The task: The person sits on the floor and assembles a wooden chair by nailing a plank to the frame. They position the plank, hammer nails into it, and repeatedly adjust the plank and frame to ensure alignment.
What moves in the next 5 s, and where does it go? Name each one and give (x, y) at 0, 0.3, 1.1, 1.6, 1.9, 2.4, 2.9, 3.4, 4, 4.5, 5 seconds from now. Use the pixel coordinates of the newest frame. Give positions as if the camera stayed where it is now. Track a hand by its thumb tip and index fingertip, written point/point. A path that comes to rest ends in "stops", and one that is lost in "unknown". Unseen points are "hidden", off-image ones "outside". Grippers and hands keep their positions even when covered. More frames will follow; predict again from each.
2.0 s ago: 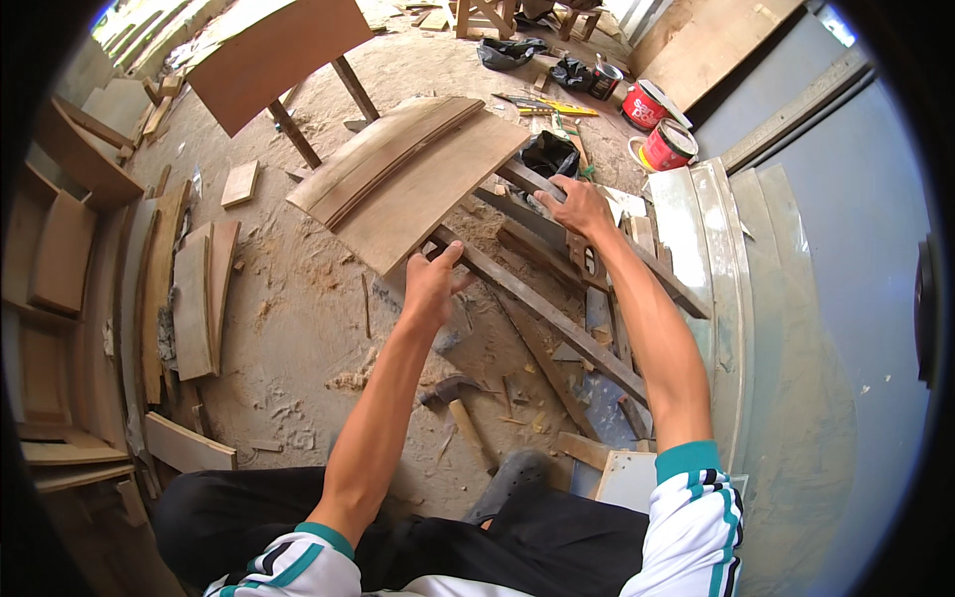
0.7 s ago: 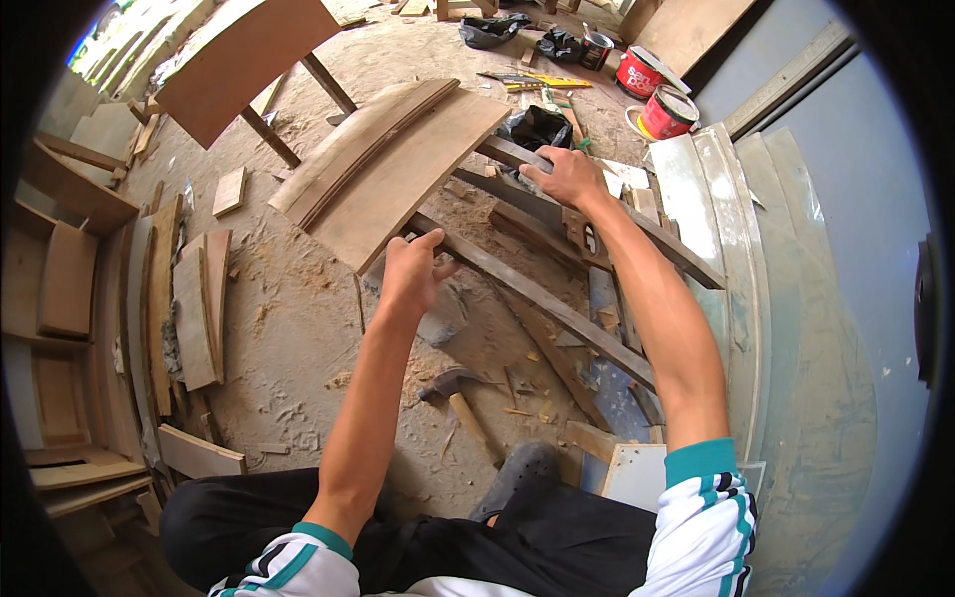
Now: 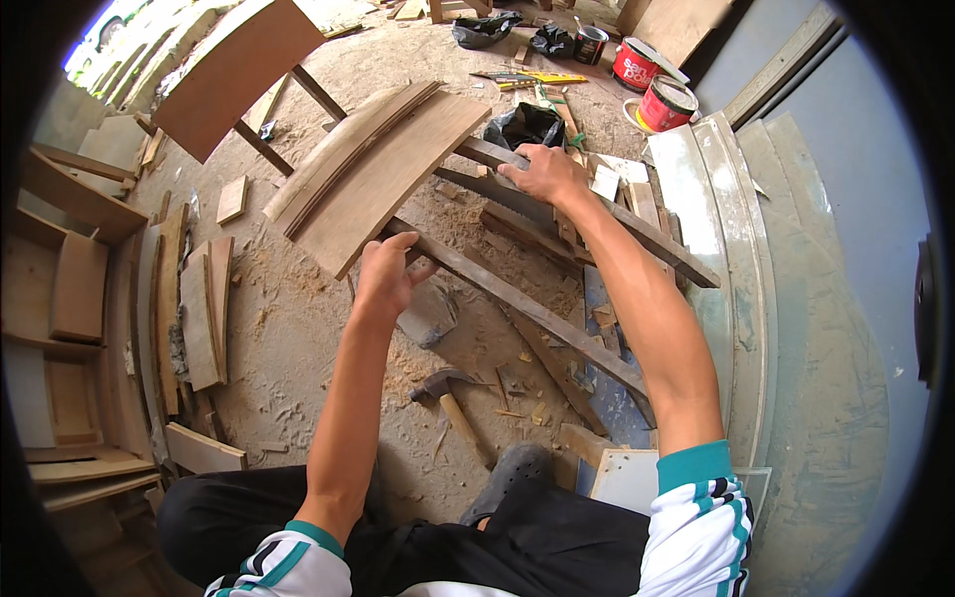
wooden chair frame (plank on two legs): (395, 182) (396, 186) (181, 65) (189, 243) (238, 280) (312, 339) (314, 351) (333, 379) stops
left hand: (411, 233)/(416, 232) (415, 240)/(419, 240) (120, 170)/(171, 150) (163, 295)/(188, 294) (214, 318)/(233, 320) (284, 368)/(292, 386) (290, 382)/(296, 393) (302, 414)/(311, 425) (285, 398)/(276, 400) (297, 399)/(268, 380) (310, 392)/(281, 377)
right hand: (502, 169)/(519, 155) (506, 178)/(522, 164) (321, 86)/(347, 76) (258, 287)/(294, 286) (312, 329)/(329, 331) (376, 379)/(396, 375) (379, 398)/(394, 393) (399, 434)/(429, 426) (379, 356)/(416, 333) (379, 376)/(433, 359) (397, 434)/(429, 417)

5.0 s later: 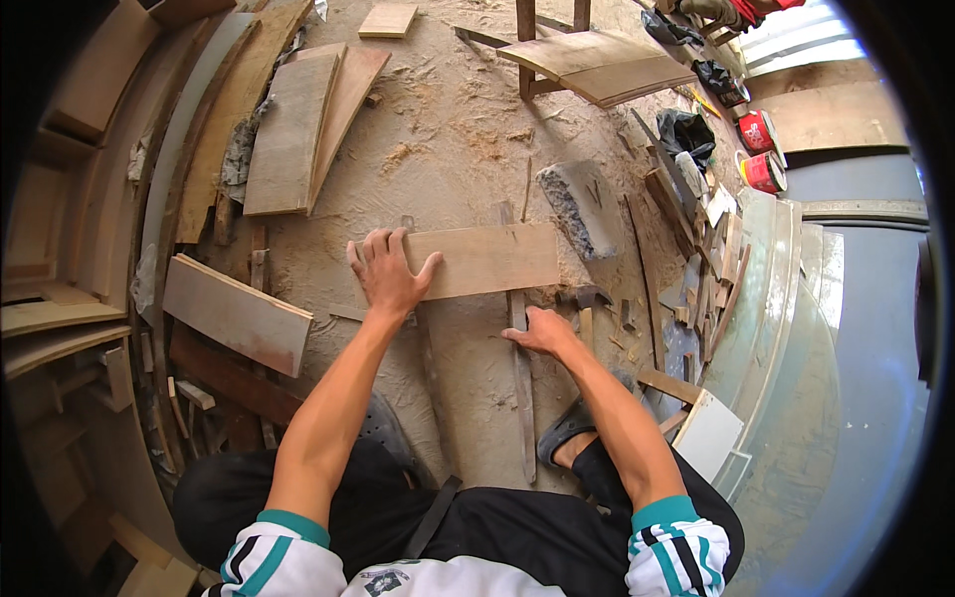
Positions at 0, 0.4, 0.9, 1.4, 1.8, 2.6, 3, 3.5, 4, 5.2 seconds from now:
left hand: (438, 259)/(401, 230) (440, 263)/(402, 236) (444, 258)/(406, 231) (442, 257)/(403, 230) (441, 258)/(404, 232) (440, 257)/(403, 230) (451, 254)/(426, 220) (456, 257)/(427, 223) (455, 260)/(428, 224) (450, 272)/(390, 235)
right hand: (507, 333)/(536, 325) (515, 333)/(533, 321) (519, 328)/(535, 323) (434, 364)/(451, 348) (430, 377)/(446, 338) (438, 361)/(461, 340) (513, 355)/(541, 328) (517, 359)/(535, 333) (526, 298)/(552, 292) (491, 279)/(538, 235)

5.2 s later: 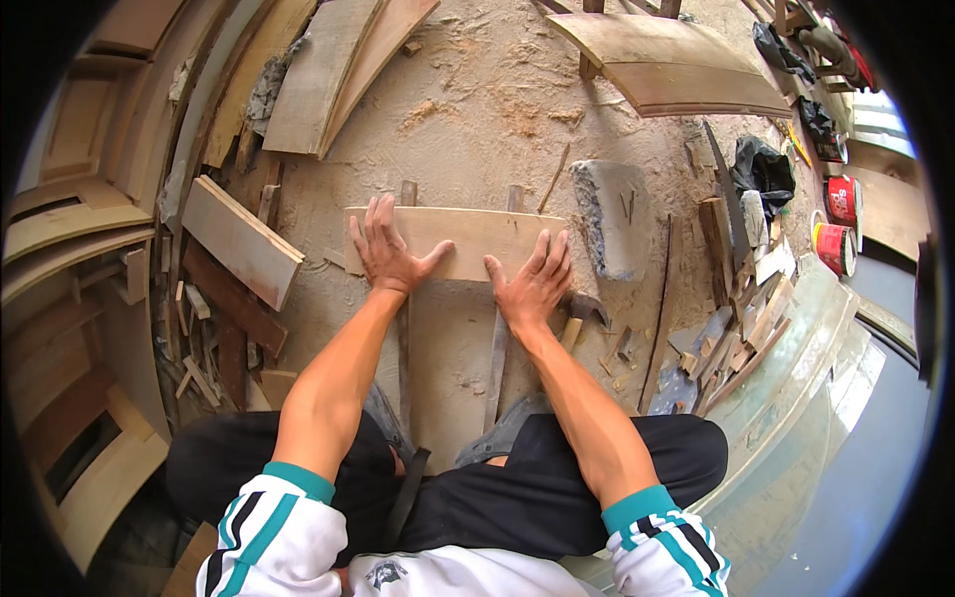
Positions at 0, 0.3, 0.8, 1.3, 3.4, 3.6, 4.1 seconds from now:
left hand: (450, 242)/(392, 194) (437, 235)/(385, 191) (411, 294)/(395, 287) (420, 301)/(402, 283) (430, 298)/(408, 276) (428, 297)/(404, 276) (426, 297)/(398, 270)
right hand: (490, 260)/(551, 230) (495, 251)/(553, 223) (504, 250)/(554, 220) stops

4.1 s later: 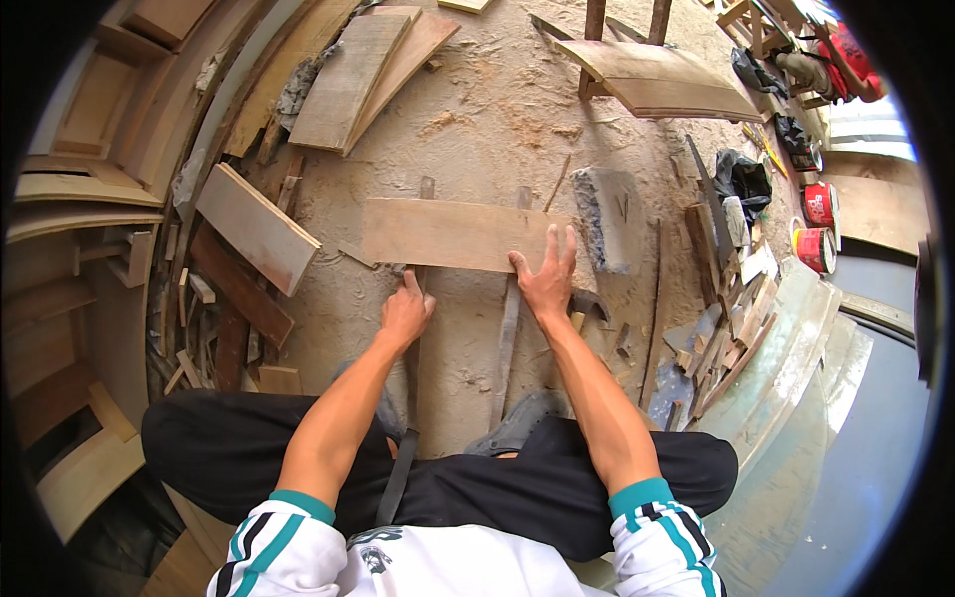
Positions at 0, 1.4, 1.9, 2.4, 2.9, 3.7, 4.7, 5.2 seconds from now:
small metal nail: hidden hidden hidden (628, 211) (654, 230) (439, 202) stops
left hand: (433, 298)/(407, 272) (435, 229)/(390, 189) (440, 234)/(394, 202) (443, 235)/(391, 207) (448, 239)/(393, 207) (439, 236)/(415, 197) (427, 216)/(419, 195) (429, 217)/(420, 195)
right hand: (512, 255)/(556, 227) (516, 254)/(559, 227) (616, 223)/(623, 219) (627, 217)/(631, 221) (631, 231)/(636, 232) (439, 202)/(449, 192) stops

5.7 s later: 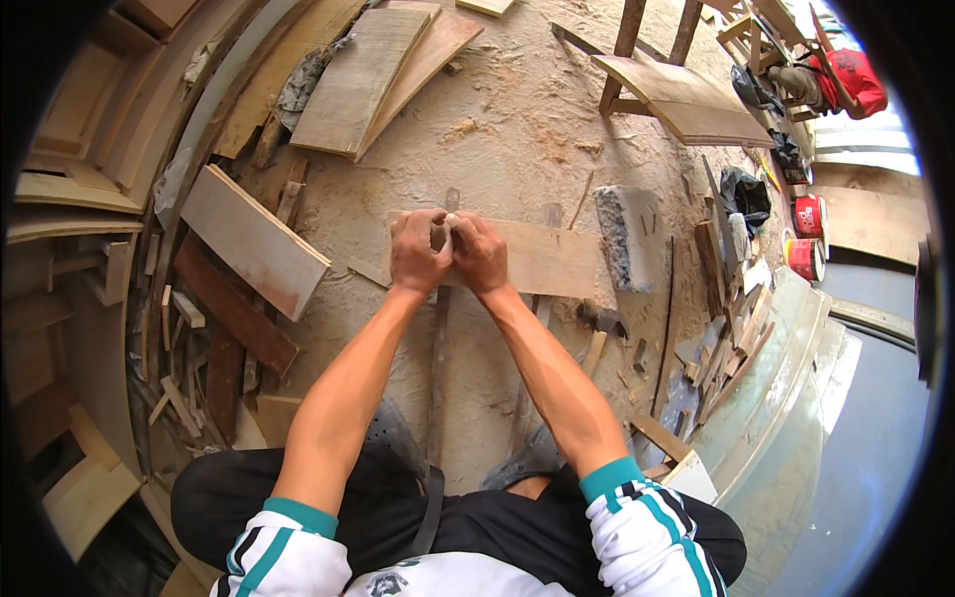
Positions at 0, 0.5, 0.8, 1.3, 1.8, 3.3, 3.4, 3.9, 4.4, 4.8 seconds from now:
claw hammer with wooden handle: (597, 342) (597, 342) (597, 342) (602, 337) (596, 348) (483, 242) (489, 246) (507, 256) (509, 252) (515, 266)
left hand: (449, 229)/(444, 213) (447, 225)/(446, 213) (448, 223)/(447, 215) (447, 221)/(444, 215) (449, 219)/(447, 214) (455, 225)/(453, 218) (457, 224)/(456, 217) (415, 207)/(386, 185) (422, 210)/(394, 221) (419, 210)/(388, 220)
right hand: (454, 231)/(450, 217) (457, 229)/(451, 215) (456, 230)/(453, 213) (599, 322)/(615, 329) (589, 330)/(593, 338) (469, 238)/(473, 219) (470, 242)/(473, 224) (486, 249)/(494, 250) (488, 265)/(498, 260) (499, 269)/(514, 263)

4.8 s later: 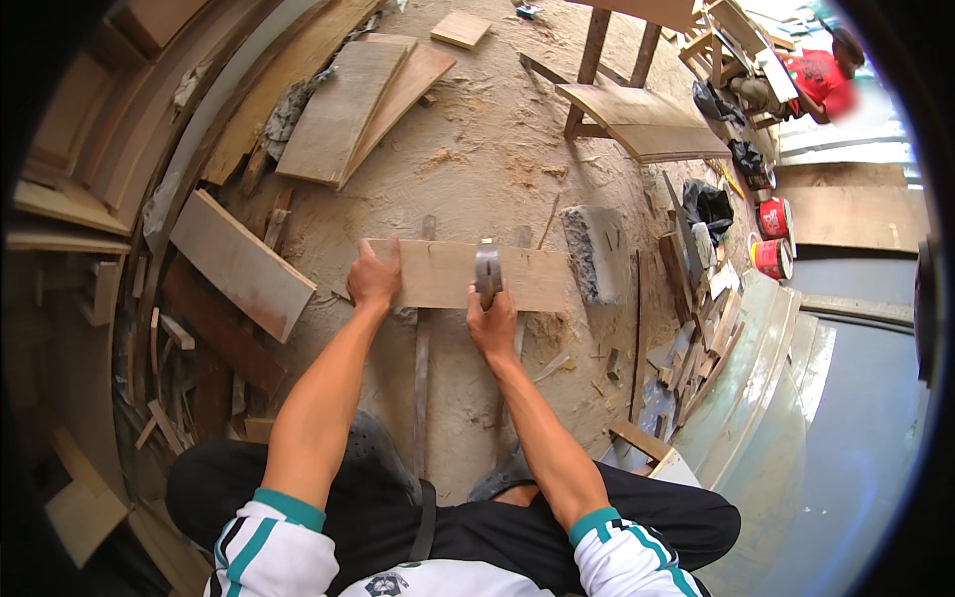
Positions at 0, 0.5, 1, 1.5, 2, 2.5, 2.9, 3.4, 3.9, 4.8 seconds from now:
claw hammer with wooden handle: (488, 287) (500, 288) (497, 287) (452, 281) (456, 273) (455, 273) (457, 277) (453, 266) (472, 293) (458, 281)
right hand: (473, 290)/(487, 284) (478, 297)/(481, 289) (474, 291)/(487, 279) (434, 291)/(450, 277) (443, 280)/(461, 295) (445, 283)/(454, 279) (445, 289)/(453, 280) (436, 273)/(451, 274) (449, 296)/(463, 287) (446, 283)/(458, 289)

